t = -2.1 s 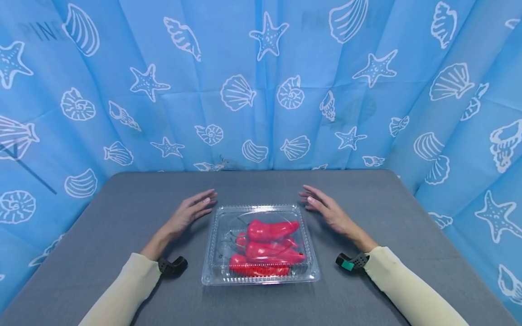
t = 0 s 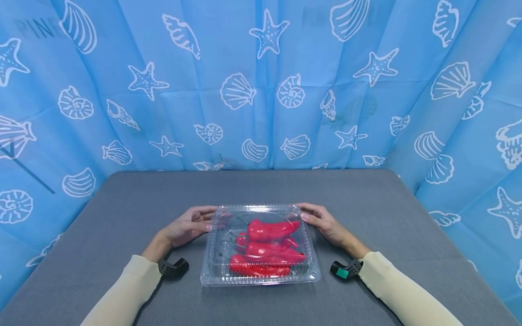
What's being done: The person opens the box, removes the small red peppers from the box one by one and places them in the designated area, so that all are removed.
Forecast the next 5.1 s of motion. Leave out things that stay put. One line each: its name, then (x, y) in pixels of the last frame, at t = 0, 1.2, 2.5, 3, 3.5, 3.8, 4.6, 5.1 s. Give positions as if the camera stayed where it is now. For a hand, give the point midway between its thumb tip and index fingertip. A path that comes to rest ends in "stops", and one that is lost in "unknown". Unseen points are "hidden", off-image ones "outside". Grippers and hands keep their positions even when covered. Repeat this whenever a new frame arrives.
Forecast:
clear plastic clamshell box: (260, 245) (256, 227) (252, 219) (252, 218) (250, 217) (250, 218) (256, 238) (257, 241)
left hand: (224, 219) (219, 206) (216, 203) (215, 202) (215, 202) (215, 202) (225, 212) (226, 216)
right hand: (302, 212) (304, 200) (294, 207) (295, 207) (295, 208) (296, 207) (310, 192) (306, 175)

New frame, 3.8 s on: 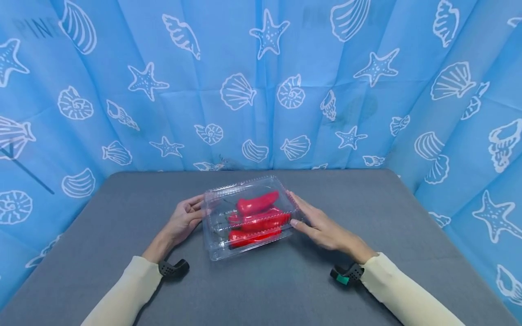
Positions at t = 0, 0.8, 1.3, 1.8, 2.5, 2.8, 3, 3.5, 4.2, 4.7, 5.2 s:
clear plastic clamshell box: (250, 218) (256, 239) (257, 241) (257, 245) (257, 245) stops
small red pepper: (264, 221) (264, 221) (264, 221) (264, 221) (264, 221) (264, 221) (264, 221) (264, 221) (264, 221) (264, 221) (270, 250)
left hand: (215, 203) (225, 213) stops
right hand: (296, 208) (310, 193) (307, 175) (304, 178) (301, 185) (301, 188) (300, 189) (299, 191) (301, 184) (280, 230) (275, 258)

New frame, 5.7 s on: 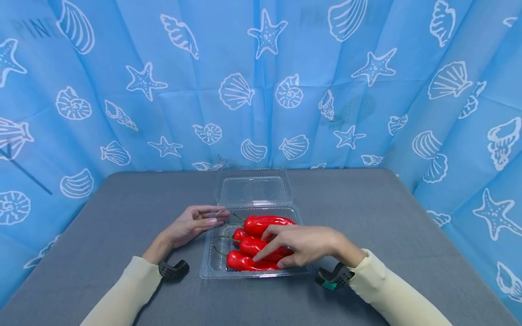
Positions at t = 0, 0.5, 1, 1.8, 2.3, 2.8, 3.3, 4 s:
small red pepper: (266, 249) (265, 250) (273, 222) (309, 181) (311, 189) stops
right hand: (273, 265) (272, 259) (278, 228) (312, 180) (314, 186) stops

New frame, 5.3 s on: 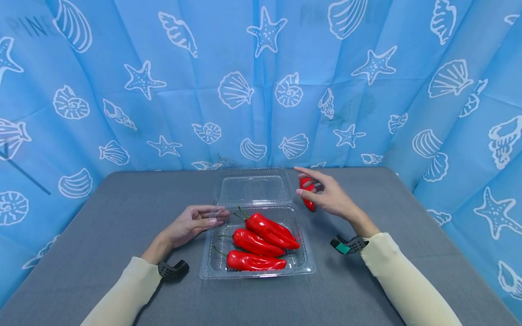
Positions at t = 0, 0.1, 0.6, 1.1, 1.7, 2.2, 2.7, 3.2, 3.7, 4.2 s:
small red pepper: (271, 230) (271, 230) (271, 230) (271, 230) (271, 230) (270, 226) (269, 221) (270, 215) (273, 208) (276, 204)
right hand: (301, 181) (296, 186) (277, 217) (271, 238) (271, 244) (271, 237) (272, 231) (274, 221) (276, 215) (278, 210)

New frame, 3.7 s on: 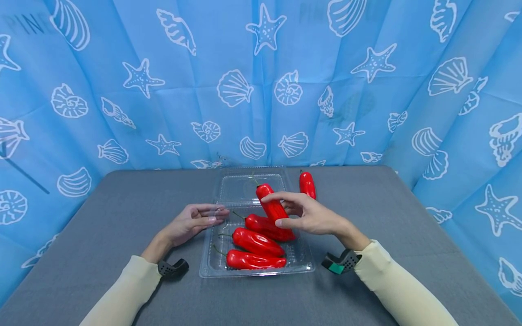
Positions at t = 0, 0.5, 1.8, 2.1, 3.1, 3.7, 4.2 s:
small red pepper: (272, 206) (275, 203) (315, 177) (323, 178) (326, 189) stops
right hand: (275, 213) (277, 209) (318, 175) (325, 174) (327, 185) stops

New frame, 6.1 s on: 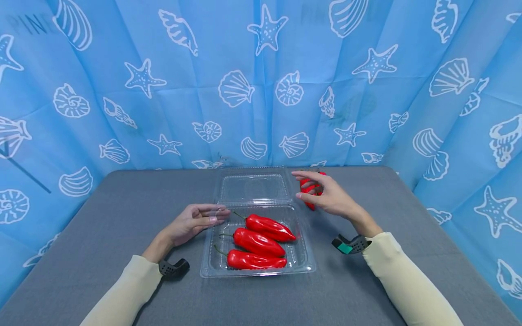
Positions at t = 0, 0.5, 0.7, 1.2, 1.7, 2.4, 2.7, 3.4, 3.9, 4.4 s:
small red pepper: (256, 261) (256, 261) (256, 261) (256, 261) (256, 261) (254, 261) (254, 260) (266, 233) (279, 214) (291, 200)
right hand: (300, 186) (282, 206) (276, 213) (261, 240) (257, 261) (253, 265) (253, 260) (263, 235) (277, 215) (292, 198)

